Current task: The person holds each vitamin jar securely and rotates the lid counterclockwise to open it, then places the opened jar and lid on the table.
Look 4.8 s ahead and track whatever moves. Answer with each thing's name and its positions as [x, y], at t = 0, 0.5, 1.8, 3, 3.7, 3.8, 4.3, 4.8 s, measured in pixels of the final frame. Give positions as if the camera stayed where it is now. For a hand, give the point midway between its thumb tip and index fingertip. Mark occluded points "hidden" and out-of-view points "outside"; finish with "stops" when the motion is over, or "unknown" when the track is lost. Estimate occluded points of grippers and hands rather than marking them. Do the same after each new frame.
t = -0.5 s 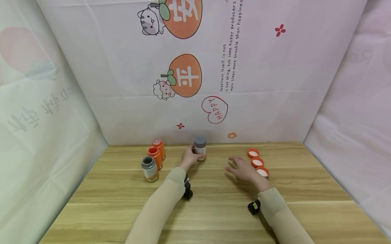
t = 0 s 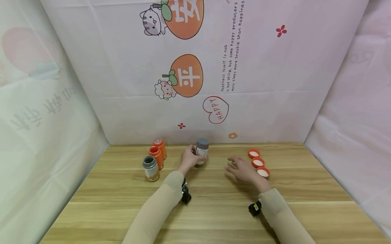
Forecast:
gray vitamin jar with white label: [201, 155] [202, 155] [204, 167] [207, 178] [208, 182] stops
gray jar lid with orange and white inside: [203, 142] [207, 146] [213, 160] [219, 172] [221, 177] stops
left hand: [206, 155] [206, 158] [208, 170] [212, 182] [213, 186] stops
right hand: [230, 162] [227, 163] [222, 164] [217, 167] [217, 173] stops

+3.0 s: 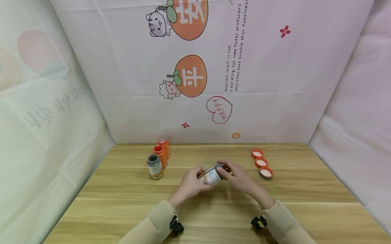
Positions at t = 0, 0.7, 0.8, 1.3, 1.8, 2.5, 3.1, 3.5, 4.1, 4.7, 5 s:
gray jar lid with orange and white inside: [221, 171] [224, 176] [224, 176] [224, 177] [225, 177] stops
left hand: [215, 181] [215, 184] [215, 185] [215, 187] stops
right hand: [220, 166] [220, 172] [220, 172] [220, 173] [221, 174] [221, 176] [222, 176] [222, 176] [225, 172] stops

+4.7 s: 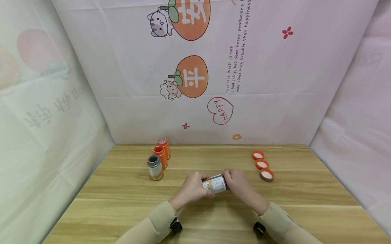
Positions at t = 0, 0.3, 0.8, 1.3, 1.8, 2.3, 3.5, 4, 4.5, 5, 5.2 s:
right hand: [228, 175] [228, 175] [228, 173] [226, 172] [227, 167] [228, 170] [229, 171] [231, 176] [233, 179] [232, 171] [231, 171]

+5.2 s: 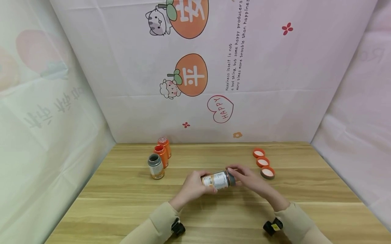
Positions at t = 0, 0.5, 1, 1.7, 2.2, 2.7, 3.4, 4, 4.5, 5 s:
right hand: [232, 170] [230, 169] [230, 169] [230, 171] [232, 177] [233, 178] [231, 172] [231, 173] [231, 177] [233, 179]

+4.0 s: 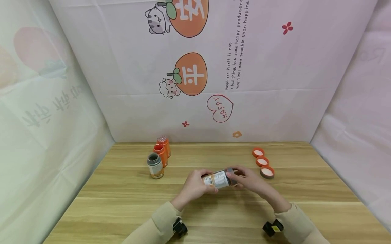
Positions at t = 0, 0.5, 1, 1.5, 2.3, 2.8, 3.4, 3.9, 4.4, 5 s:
right hand: [231, 172] [231, 176] [232, 179] [232, 176] [234, 176] [232, 177] [233, 180] [234, 172] [232, 176] [233, 180]

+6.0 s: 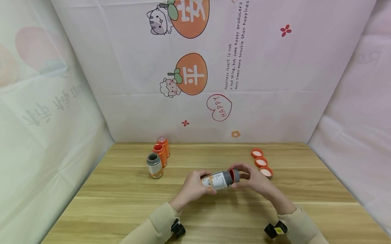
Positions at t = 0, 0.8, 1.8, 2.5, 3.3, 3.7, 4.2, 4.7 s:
gray vitamin jar with white label: [216, 181] [214, 178] [204, 175] [193, 173] [185, 174] [179, 175] [172, 176] [166, 178]
gray jar lid with orange and white inside: [235, 176] [236, 176] [239, 179] [247, 181] [258, 183] [262, 184] [269, 185] [272, 185]
left hand: [219, 184] [217, 183] [207, 180] [198, 177] [190, 178] [185, 178] [179, 176] [172, 178]
right hand: [234, 177] [238, 175] [239, 177] [248, 180] [258, 182] [263, 183] [270, 185] [274, 185]

